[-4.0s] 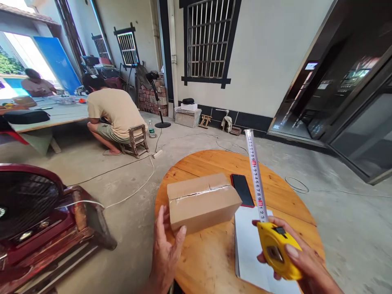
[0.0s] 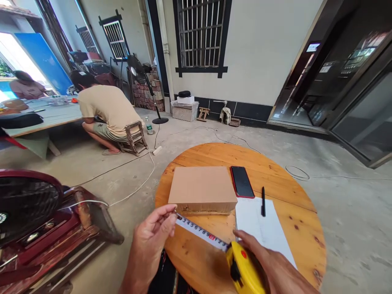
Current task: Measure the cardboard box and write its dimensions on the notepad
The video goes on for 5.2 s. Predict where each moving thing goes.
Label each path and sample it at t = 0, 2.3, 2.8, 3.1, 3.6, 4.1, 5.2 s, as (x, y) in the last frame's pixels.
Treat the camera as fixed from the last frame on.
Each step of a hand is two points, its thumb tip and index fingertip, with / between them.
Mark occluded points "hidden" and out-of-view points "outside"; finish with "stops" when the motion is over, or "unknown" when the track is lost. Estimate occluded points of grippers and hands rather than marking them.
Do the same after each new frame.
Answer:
yellow tape measure: (245, 270) (192, 177) stops
black pen: (263, 202) (263, 202) (263, 202) (263, 202) (265, 202) (356, 235) (287, 208)
left hand: (174, 215)/(173, 208) (223, 253)/(226, 250) (224, 255)/(225, 249) (228, 255)/(234, 250) (255, 251)/(266, 243) (255, 254)/(261, 244) (260, 236)/(263, 225)

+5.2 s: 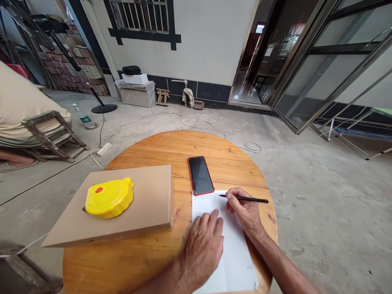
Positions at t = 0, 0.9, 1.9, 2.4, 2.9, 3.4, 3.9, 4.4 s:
black pen: (244, 198) (236, 199) (233, 200) (235, 199) stops
left hand: (220, 236)/(223, 221) (222, 230)/(223, 214) stops

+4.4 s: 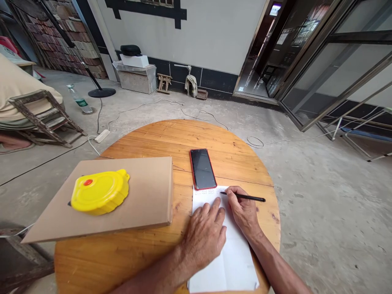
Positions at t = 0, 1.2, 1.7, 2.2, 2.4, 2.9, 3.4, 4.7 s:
black pen: (243, 196) (241, 197) (244, 197) (243, 196) (242, 196) (245, 196) (243, 196) (251, 196)
right hand: (228, 190)/(226, 195) (228, 191)/(225, 196) (229, 190)/(227, 196) (229, 190)/(227, 195) (229, 190)/(226, 195) (231, 189)/(228, 195) (231, 190)/(228, 195) (237, 186)/(234, 185)

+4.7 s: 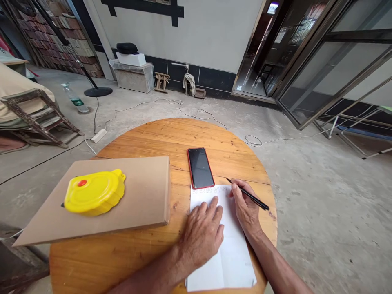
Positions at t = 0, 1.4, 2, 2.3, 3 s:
black pen: (248, 194) (227, 198) stops
left hand: (221, 225)/(222, 208) (220, 224)/(222, 211) (218, 227)/(220, 217) (218, 244)/(221, 222) (203, 291)/(206, 264)
right hand: (234, 185)/(232, 183) (239, 192)/(227, 182) (243, 187)/(234, 184) (242, 188)/(234, 185) (242, 192)/(237, 189)

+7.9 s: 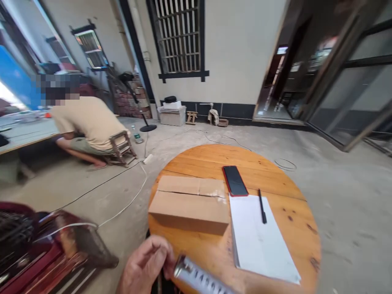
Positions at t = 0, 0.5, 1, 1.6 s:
yellow tape measure: hidden (254, 213) (238, 202) (259, 205)
left hand: (157, 238)/(160, 248) (158, 208)/(148, 193) (160, 206)/(160, 194) (161, 207)/(158, 195)

